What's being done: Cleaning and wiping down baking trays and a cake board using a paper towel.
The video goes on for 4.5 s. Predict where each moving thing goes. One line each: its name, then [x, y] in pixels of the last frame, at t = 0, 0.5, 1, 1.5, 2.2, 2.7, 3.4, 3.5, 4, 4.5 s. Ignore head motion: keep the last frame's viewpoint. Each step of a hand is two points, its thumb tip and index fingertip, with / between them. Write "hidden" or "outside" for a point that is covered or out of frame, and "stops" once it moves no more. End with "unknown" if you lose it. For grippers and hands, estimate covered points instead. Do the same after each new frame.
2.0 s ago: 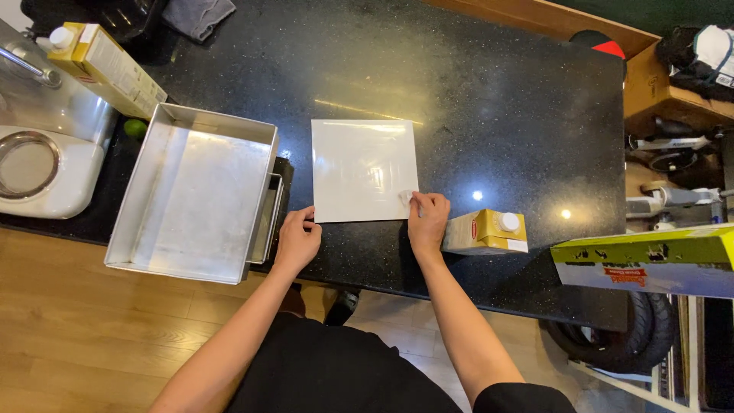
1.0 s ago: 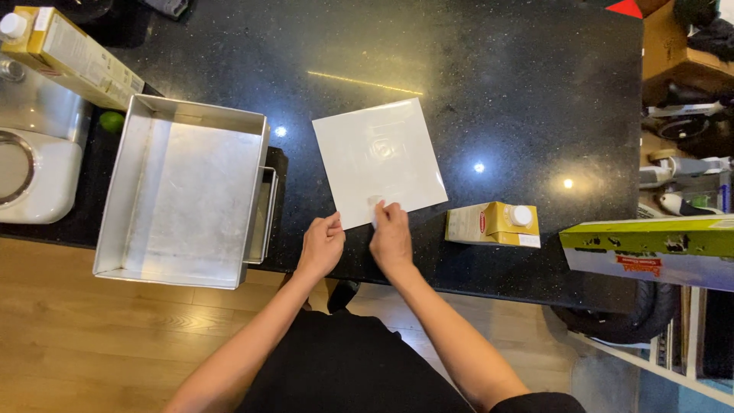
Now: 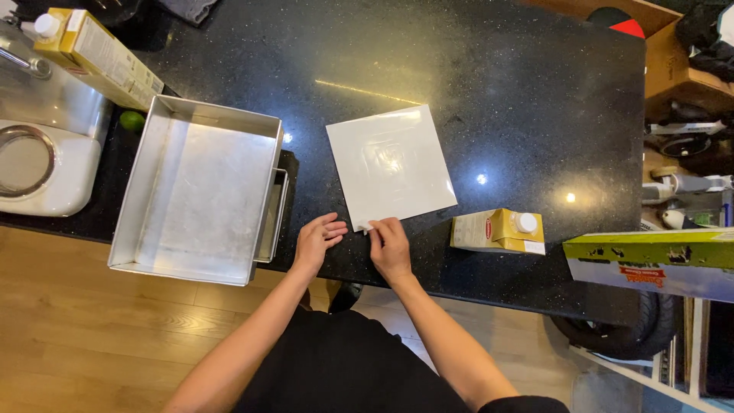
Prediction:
white square cake board: [391, 166] [387, 173] [401, 176] [374, 173] [367, 182] [372, 188] [372, 191] [374, 194] [375, 187] [366, 181]
small crumpled tissue wad: [365, 226] [380, 225] [380, 237] [400, 224] [410, 215] [387, 210] [375, 193] [342, 207] [342, 192] [376, 180]
left hand: [325, 233]/[334, 215] [331, 181]/[329, 149] [339, 183]/[340, 153] [316, 230]/[309, 195] [331, 265]/[321, 236] [341, 279]/[339, 246] [341, 275]/[328, 242] [341, 276]/[328, 243] [338, 272]/[330, 237] [329, 267]/[320, 230]
right hand: [373, 228]/[369, 224] [384, 231]/[389, 222] [381, 250]/[382, 236] [401, 229]/[400, 228] [411, 223]/[411, 223] [389, 217]/[386, 218] [377, 204]/[372, 199] [353, 210]/[349, 209] [356, 199]/[349, 190] [379, 186]/[376, 185]

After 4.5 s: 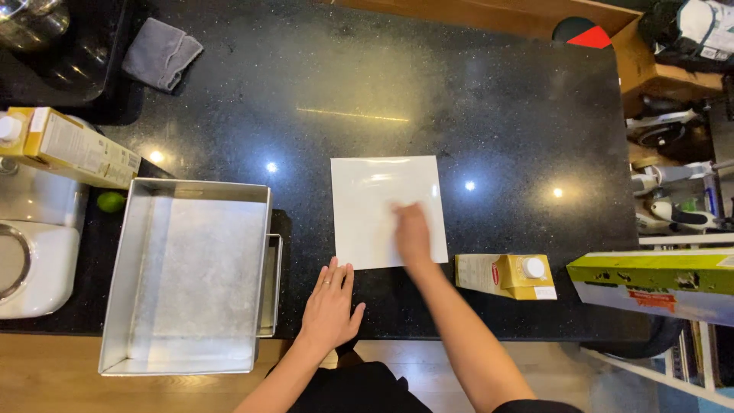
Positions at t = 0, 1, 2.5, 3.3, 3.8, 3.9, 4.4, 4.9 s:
white square cake board: [388, 212] [398, 215] [378, 245] [357, 245] [244, 244] [214, 258] outside outside
small crumpled tissue wad: [393, 208] [385, 183] [318, 272] [417, 257] [359, 225] [346, 225] [312, 258] outside
left hand: [360, 304]/[347, 266] [362, 307]/[363, 272] [352, 344]/[352, 309] [312, 273]/[316, 269] [149, 321]/[174, 316] [113, 351]/[141, 346] outside outside
right hand: [398, 214]/[393, 213] [391, 193]/[387, 186] [336, 266]/[324, 265] [422, 261]/[425, 255] [366, 234]/[366, 226] [353, 233]/[353, 225] [317, 267]/[318, 253] outside

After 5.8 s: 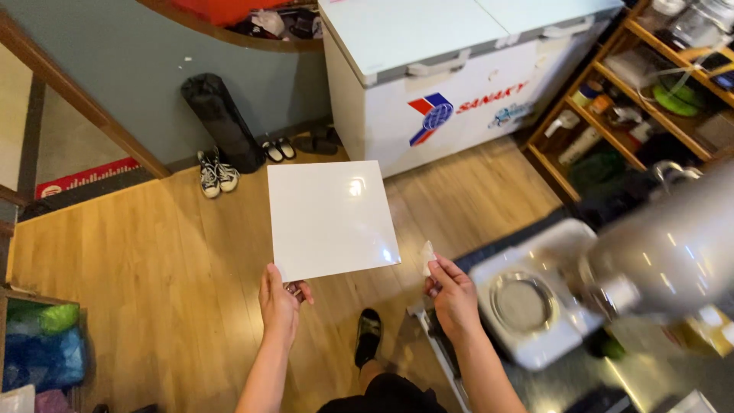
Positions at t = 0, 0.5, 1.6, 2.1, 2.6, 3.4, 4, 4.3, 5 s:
white square cake board: [331, 219] [328, 90] outside outside outside outside [370, 20] [334, 77] [283, 204]
small crumpled tissue wad: [428, 257] [419, 136] hidden hidden hidden hidden hidden hidden hidden
white paper towel sheet: hidden hidden hidden outside outside outside outside [374, 26] [311, 168]
left hand: [269, 265]/[287, 261] [281, 126]/[291, 130] [371, 10]/[377, 18] outside outside [397, 14]/[400, 15] [364, 58]/[362, 52] [364, 116]/[349, 109] [339, 207]/[314, 209]
right hand: [435, 267]/[431, 257] [421, 141]/[419, 142] [547, 103]/[545, 107] outside outside outside [397, 38]/[380, 36] [394, 72]/[374, 79] [331, 192]/[316, 209]

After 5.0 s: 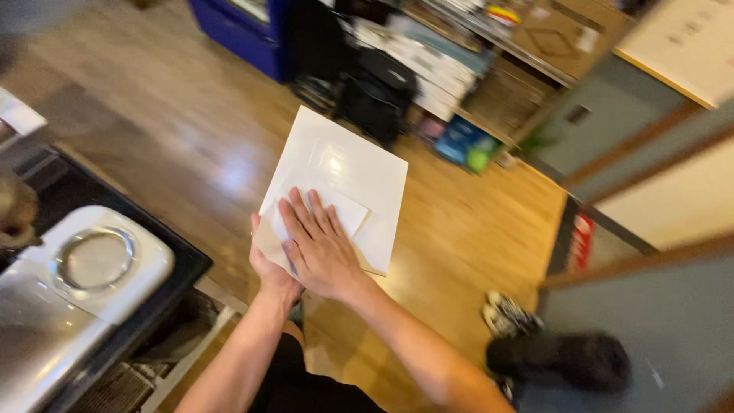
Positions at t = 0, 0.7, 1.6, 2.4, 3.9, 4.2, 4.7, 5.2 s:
white square cake board: [335, 189] [128, 37] outside outside stops
white paper towel sheet: [319, 229] [173, 32] outside outside outside outside outside outside
left hand: [252, 223]/[288, 204] [112, 116]/[131, 96] outside outside outside outside outside outside
right hand: [289, 243]/[284, 204] [175, 69]/[149, 57] outside outside outside outside outside outside

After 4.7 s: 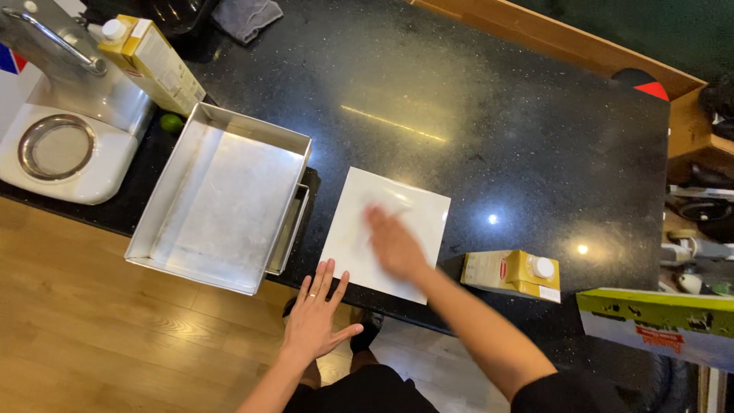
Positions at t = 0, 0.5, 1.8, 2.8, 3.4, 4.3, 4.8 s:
white paper towel sheet: [387, 218] [435, 175] [464, 151] [411, 170] [365, 188] [442, 171] [352, 217]
left hand: [364, 325]/[347, 271] [362, 293]/[345, 237] [362, 264]/[349, 207] [368, 264]/[348, 193] [367, 255]/[339, 194] [359, 260]/[333, 200] [344, 302]/[321, 245]
right hand: [370, 236]/[371, 211] [403, 190]/[415, 159] [432, 157]/[456, 134] [391, 184]/[399, 172] [357, 213]/[360, 182] [408, 181]/[430, 156] [337, 242]/[337, 226]

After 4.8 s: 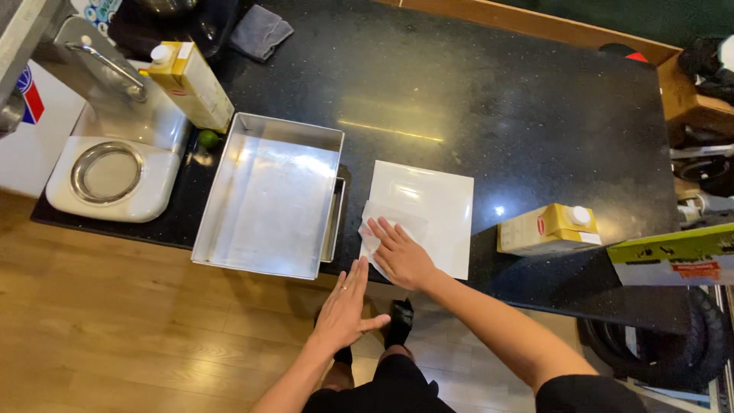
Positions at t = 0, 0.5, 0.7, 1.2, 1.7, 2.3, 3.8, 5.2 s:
white square cake board: [419, 219] [419, 219] [419, 219] [419, 219] [419, 219] [419, 219] [427, 192] [418, 208]
white paper towel sheet: [390, 233] [383, 187] [359, 235] [372, 244] [389, 253] [391, 249] [389, 222] [472, 189]
left hand: [388, 318]/[362, 261] [381, 332]/[353, 270] [377, 317]/[353, 265] [354, 302]/[340, 268] [361, 260]/[360, 241] [373, 236]/[372, 235] [367, 230]/[372, 229] [377, 247]/[375, 247]
right hand: [376, 259]/[375, 243] [364, 212]/[370, 203] [356, 263]/[358, 253] [371, 265]/[356, 247] [398, 243]/[390, 246] [405, 256]/[414, 239] [373, 246]/[376, 221] [431, 197]/[443, 174]

